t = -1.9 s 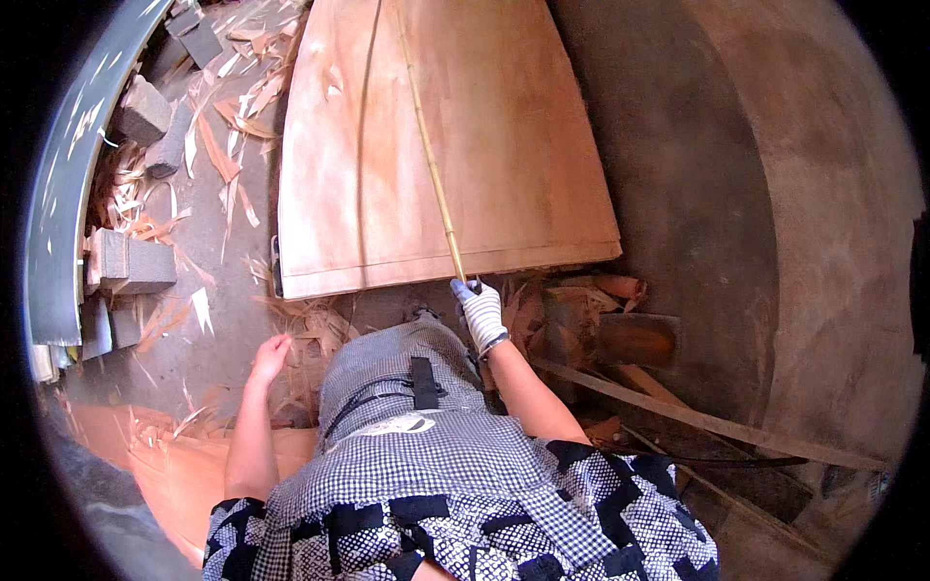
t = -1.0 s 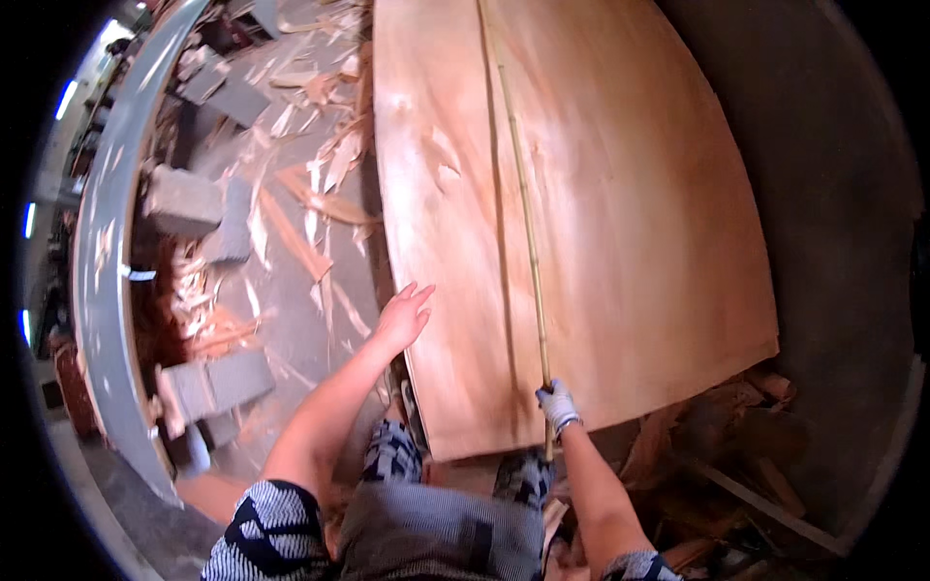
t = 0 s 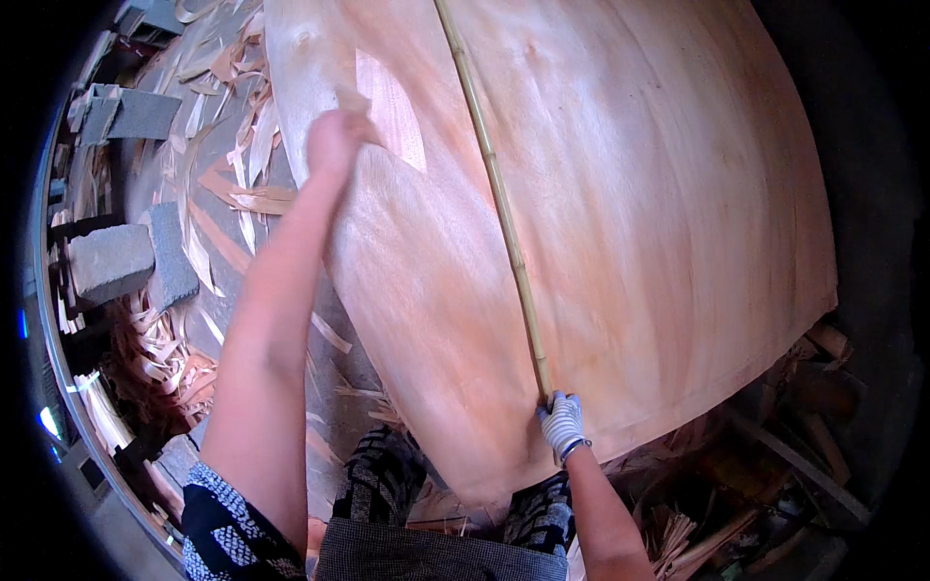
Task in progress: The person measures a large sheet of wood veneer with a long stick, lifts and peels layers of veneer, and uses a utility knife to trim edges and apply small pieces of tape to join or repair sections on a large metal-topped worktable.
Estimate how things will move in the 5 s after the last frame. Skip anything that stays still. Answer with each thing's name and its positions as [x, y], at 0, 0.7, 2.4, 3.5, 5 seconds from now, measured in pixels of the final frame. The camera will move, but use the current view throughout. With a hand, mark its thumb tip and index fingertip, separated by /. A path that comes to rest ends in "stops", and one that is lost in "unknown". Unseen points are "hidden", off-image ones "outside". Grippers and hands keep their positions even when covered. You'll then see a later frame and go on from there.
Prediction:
long bamboo stick: [487, 153] [495, 113] [809, 318] stops
large smooth veneer sheet: [567, 218] [567, 218] [567, 218] [580, 223] [592, 226]
left hand: [361, 130]/[354, 124] [366, 517]/[366, 509] [601, 522]/[597, 515] [402, 469]/[402, 459] [428, 429]/[409, 424]
right hand: [539, 410]/[550, 404] [552, 389]/[551, 383] [774, 354]/[774, 351] [832, 322]/[833, 314] [801, 291]/[806, 283]

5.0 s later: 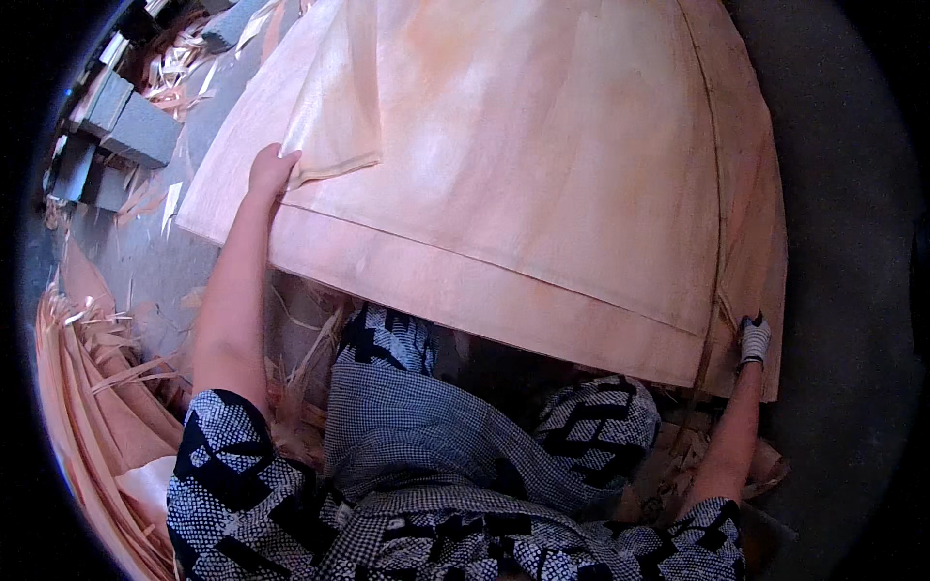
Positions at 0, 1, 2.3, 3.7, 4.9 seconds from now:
large smooth veneer sheet: [530, 145] [550, 114] outside stops
left hand: [296, 155]/[285, 154] [264, 135]/[240, 115] [409, 343]/[405, 306] [45, 318]/[54, 318] unknown
right hand: [747, 315]/[755, 313] [791, 363]/[792, 357] [765, 430]/[776, 411] unknown

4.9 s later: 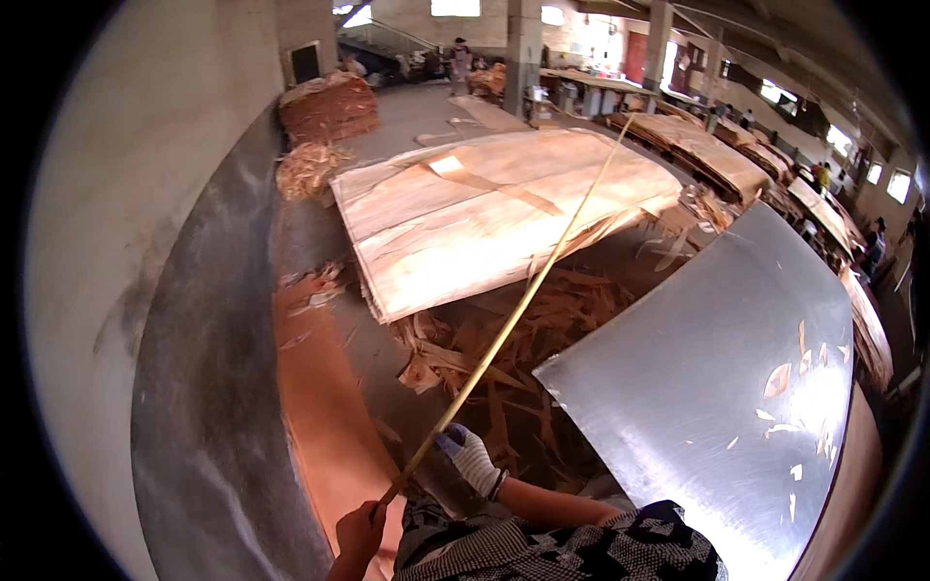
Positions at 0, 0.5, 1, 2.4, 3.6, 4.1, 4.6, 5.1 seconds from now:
long bamboo stick: [530, 290] [496, 246] [482, 219] [462, 159] [451, 193] stops
large torn veneer sheet: [494, 211] [494, 211] [494, 211] [494, 211] [494, 211] [494, 211] [452, 238] [454, 239]
dark utility knife: hidden hidden [418, 234] hidden hidden [363, 325] hidden hidden
left hand: [385, 507]/[379, 506] [375, 339]/[378, 342] [322, 246]/[328, 250] [433, 188]/[439, 188] [362, 199]/[374, 196] [344, 234]/[351, 238] [394, 262]/[394, 267] [397, 260]/[395, 268]
right hand: [438, 435]/[437, 432] [421, 298]/[421, 303] [434, 208]/[432, 215] [334, 221]/[338, 224] [384, 263]/[387, 270] [385, 328]/[385, 331] [376, 277]/[380, 278] [377, 277]/[381, 281]

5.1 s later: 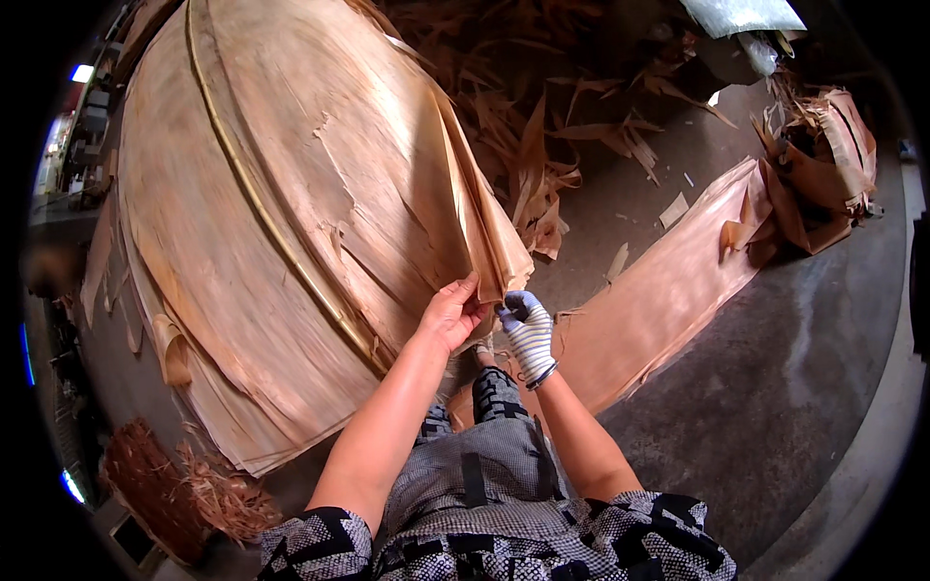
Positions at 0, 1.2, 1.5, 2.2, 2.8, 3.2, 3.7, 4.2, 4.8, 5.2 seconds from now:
long bamboo stick: [250, 189] [250, 189] [171, 135] [268, 225] [275, 241] [282, 254] [283, 255] [371, 432] [342, 345] [360, 349]
large torn veneer sheet: [305, 218] [338, 199] [310, 176] [262, 187] [254, 184] [254, 197] [250, 204] [292, 205] [288, 267] [260, 242]
dark utility knife: hidden hidden hidden hidden hidden hidden hidden hidden [404, 429] [348, 519]
left hand: [468, 272]/[478, 276] [334, 326]/[335, 320] [282, 395]/[283, 393] [346, 480]/[343, 482] [328, 472]/[336, 478] [324, 483]/[332, 485] [335, 507]/[342, 509] [324, 501]/[325, 499] [355, 479]/[358, 471] [258, 452]/[278, 428]
right hand: [499, 310]/[503, 300] [490, 339]/[486, 338] [399, 395]/[398, 386] [439, 391]/[440, 387] [417, 397]/[423, 399] [408, 402]/[414, 406] [411, 407]/[417, 400] [400, 426]/[407, 417] [371, 408]/[381, 406] [307, 486]/[320, 490]

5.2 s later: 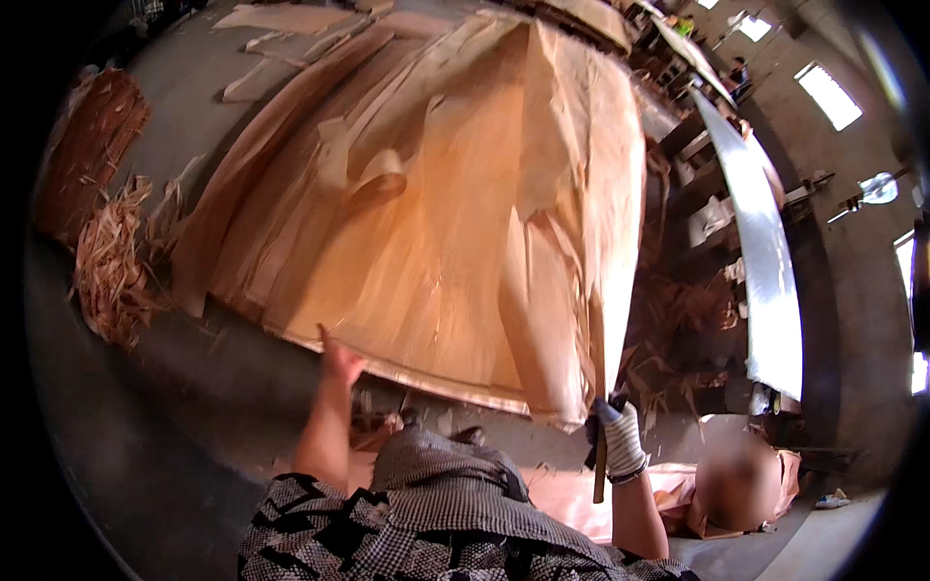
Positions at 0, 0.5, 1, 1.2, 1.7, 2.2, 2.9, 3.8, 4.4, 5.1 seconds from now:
long bamboo stick: [599, 370] [630, 369] hidden hidden hidden hidden hidden [786, 359] [785, 379] [778, 392]
large torn veneer sheet: [465, 232] [527, 223] [656, 295] [700, 312] [772, 323] [789, 319] [775, 303] stops
dark utility knife: [599, 436] [628, 450] [680, 499] [689, 496] [767, 452] [794, 413] [790, 387] hidden hidden hidden
left hand: [320, 326]/[343, 334] [517, 369]/[516, 357] [691, 453]/[695, 445] [713, 451]/[714, 446] [781, 400]/[782, 395] [808, 364]/[808, 359] [784, 364]/[783, 357] [764, 364]/[759, 358] [772, 360]/[772, 353] [755, 378]/[751, 374]
right hand: [595, 400]/[596, 408] [623, 425]/[626, 430] [672, 493]/[671, 495] [684, 490]/[683, 489] [765, 445]/[764, 445] [792, 406]/[791, 406] [788, 382]/[788, 385] [771, 417]/[772, 417] [779, 396]/[778, 399] [774, 398]/[773, 399]

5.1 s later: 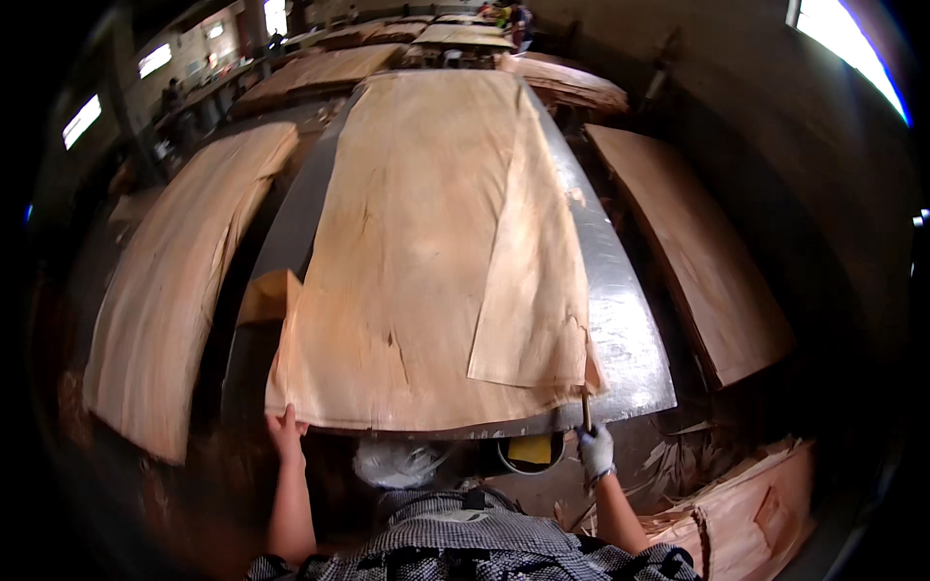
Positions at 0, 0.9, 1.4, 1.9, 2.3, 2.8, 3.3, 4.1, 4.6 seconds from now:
long bamboo stick: [586, 407] [560, 444] [568, 443] stops
large torn veneer sheet: [429, 247] [423, 330] stops
dark utility knife: hidden hidden hidden [520, 522] [553, 454] [449, 486] [298, 503] [223, 339] [207, 262]
strip of white tape: hidden [396, 501] [385, 492] [445, 485] [468, 458] [390, 470] [291, 474] [239, 370] [191, 282]
left hand: [286, 408]/[278, 401] [410, 481]/[406, 479] [429, 536]/[419, 534] [483, 513]/[493, 488] [518, 479]/[531, 453] [510, 508]/[519, 483] [290, 489]/[292, 492] [180, 453]/[180, 444] [202, 326]/[216, 341]
right hand: [572, 426]/[579, 427] [567, 507]/[567, 494] [486, 545]/[478, 531] [519, 498]/[515, 497] [555, 461]/[561, 462] [562, 559]/[560, 560] [288, 488]/[291, 478] [252, 338]/[253, 343] [206, 262]/[212, 260]

